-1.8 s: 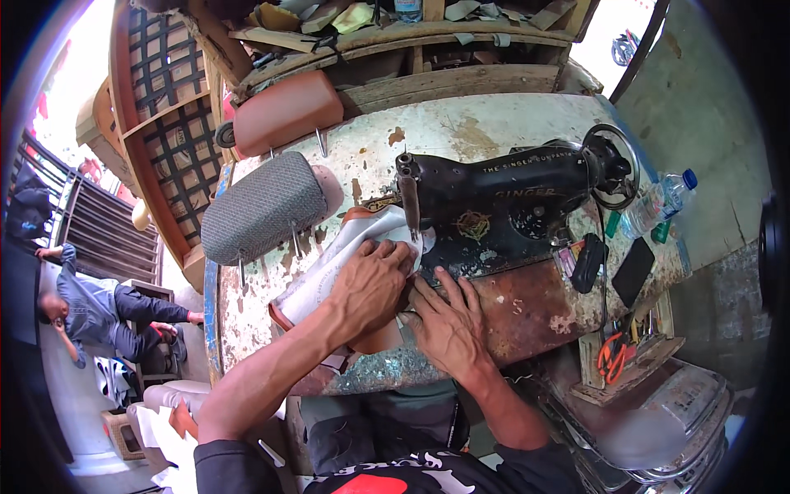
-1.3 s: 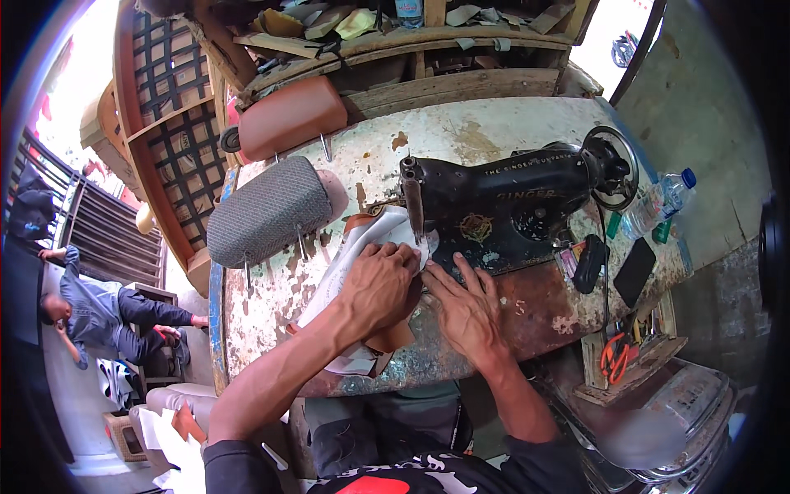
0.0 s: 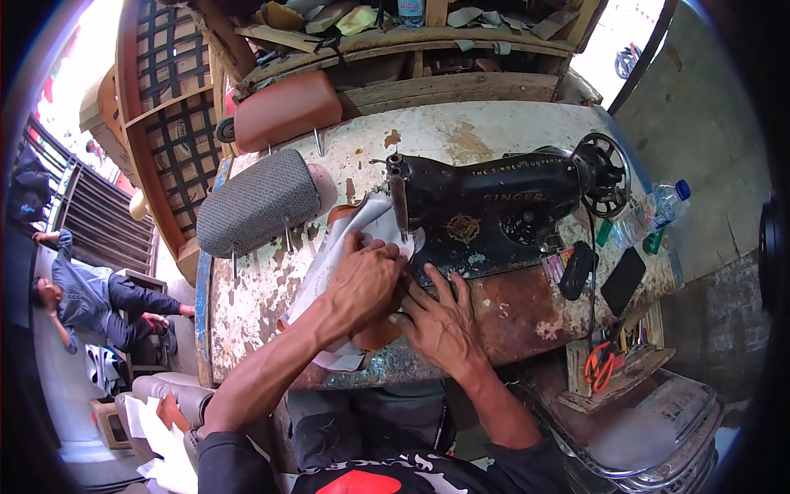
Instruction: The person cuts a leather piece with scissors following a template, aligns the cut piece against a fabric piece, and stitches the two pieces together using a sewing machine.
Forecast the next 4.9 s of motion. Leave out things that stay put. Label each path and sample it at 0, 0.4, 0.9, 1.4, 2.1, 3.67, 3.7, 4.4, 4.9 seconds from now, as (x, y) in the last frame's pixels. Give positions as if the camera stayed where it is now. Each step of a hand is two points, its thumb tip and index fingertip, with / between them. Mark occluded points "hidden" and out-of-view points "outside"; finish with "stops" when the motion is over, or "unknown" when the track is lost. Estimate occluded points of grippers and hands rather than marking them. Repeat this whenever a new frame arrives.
brown leather and white fabric headrest cover: (343, 259) (345, 257) (345, 254) (343, 254) (350, 252) (364, 244) (364, 245) (363, 260) (361, 262)
left hand: (396, 279)/(397, 266) (396, 288)/(401, 272) (388, 282)/(400, 263) (388, 277)/(399, 263) (387, 287)/(395, 276) (374, 308)/(381, 289) (373, 306)/(382, 289) (370, 317)/(410, 300) (372, 319)/(410, 295)
right hand: (398, 317)/(402, 295) (399, 316)/(403, 295) (397, 310)/(400, 289) (404, 302)/(405, 279) (392, 330)/(392, 315) (394, 373)/(401, 352) stops

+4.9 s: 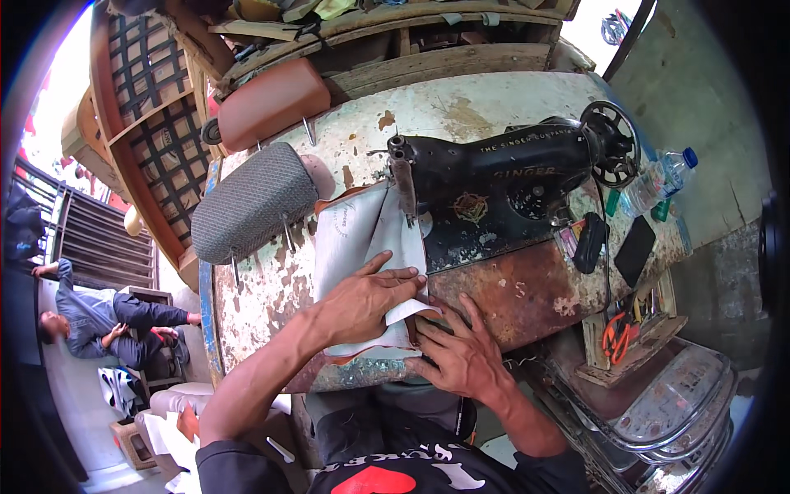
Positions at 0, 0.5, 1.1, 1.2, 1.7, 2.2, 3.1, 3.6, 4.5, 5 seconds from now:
brown leather and white fabric headrest cover: (367, 253) (366, 249) (367, 226) (367, 223) (363, 212) (361, 214) (358, 237) (355, 237) (356, 236) (355, 228)
left hand: (384, 311)/(422, 282) (384, 304)/(422, 273) (388, 289)/(417, 246) (390, 286)/(417, 243) (390, 269)/(411, 241) (394, 266)/(392, 259) (399, 337)/(399, 322) (410, 305)/(419, 275) (403, 316)/(420, 284) (404, 307)/(415, 271)
right hand: (409, 361)/(415, 336) (414, 350)/(420, 324) (417, 319)/(421, 297) (417, 315)/(420, 292) (420, 301)/(421, 283) (421, 303)/(423, 293) (427, 312)/(419, 293) (431, 329)/(423, 311) (430, 328)/(421, 312) (428, 318)/(419, 302)

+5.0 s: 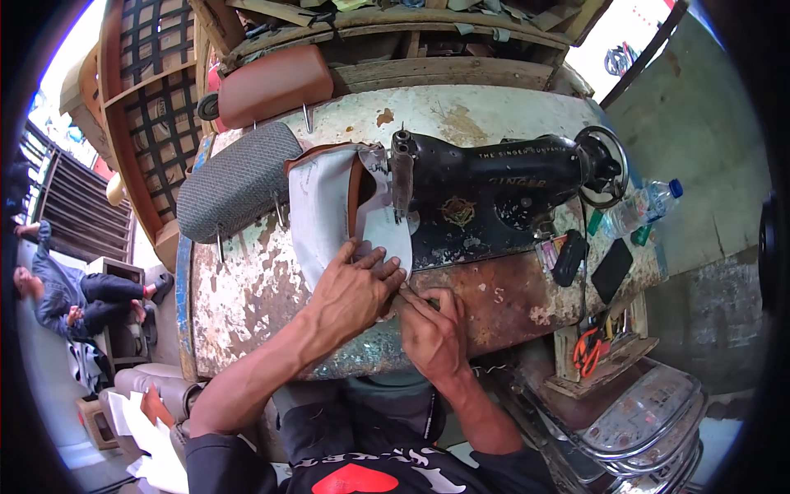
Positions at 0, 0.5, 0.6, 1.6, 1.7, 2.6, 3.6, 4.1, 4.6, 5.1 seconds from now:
brown leather and white fabric headrest cover: (343, 219) (342, 201) (341, 200) (342, 183) (340, 183) (339, 180) (340, 183) (339, 177) (339, 173) (334, 171)
left hand: (383, 303)/(398, 269) (386, 281)/(397, 249) (386, 277)/(396, 247) (393, 257)/(399, 241) (393, 256)/(399, 242) (393, 249)/(399, 230) (362, 279)/(367, 266) (371, 243)/(369, 228) (350, 250)/(377, 224) (371, 246)/(385, 240)
right hand: (407, 316)/(399, 299) (409, 294)/(402, 280) (410, 290)/(402, 277) (409, 277)/(404, 261) (409, 278)/(404, 260) (407, 274)/(407, 249) (405, 277)/(397, 257) (404, 278)/(396, 257) (403, 278)/(392, 252) (400, 278)/(394, 261)

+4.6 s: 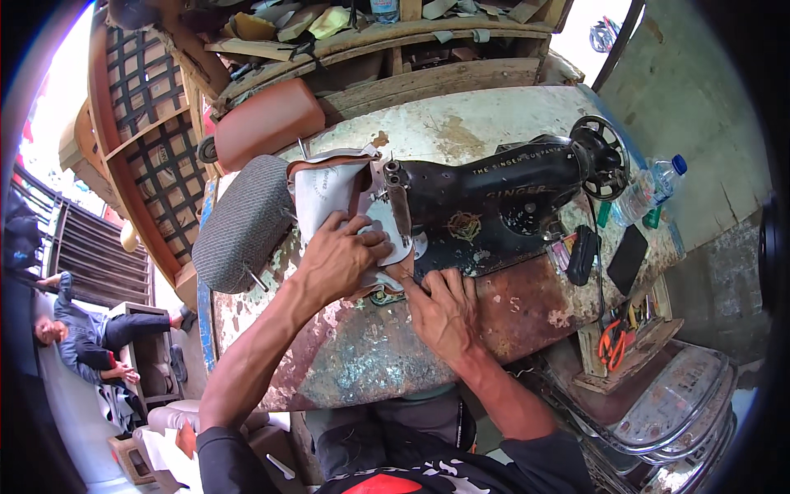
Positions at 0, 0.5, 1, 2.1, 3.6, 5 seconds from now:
left hand: (362, 277)/(385, 248) (382, 272)/(395, 264) (386, 272)/(397, 258) (402, 276)/(404, 266) (394, 281)/(401, 258) (397, 261)/(399, 247)
right hand: (416, 299)/(403, 275) (414, 299)/(406, 283) (415, 297)/(412, 278) (412, 306)/(413, 295) (422, 292)/(417, 263) (436, 174)/(415, 166)

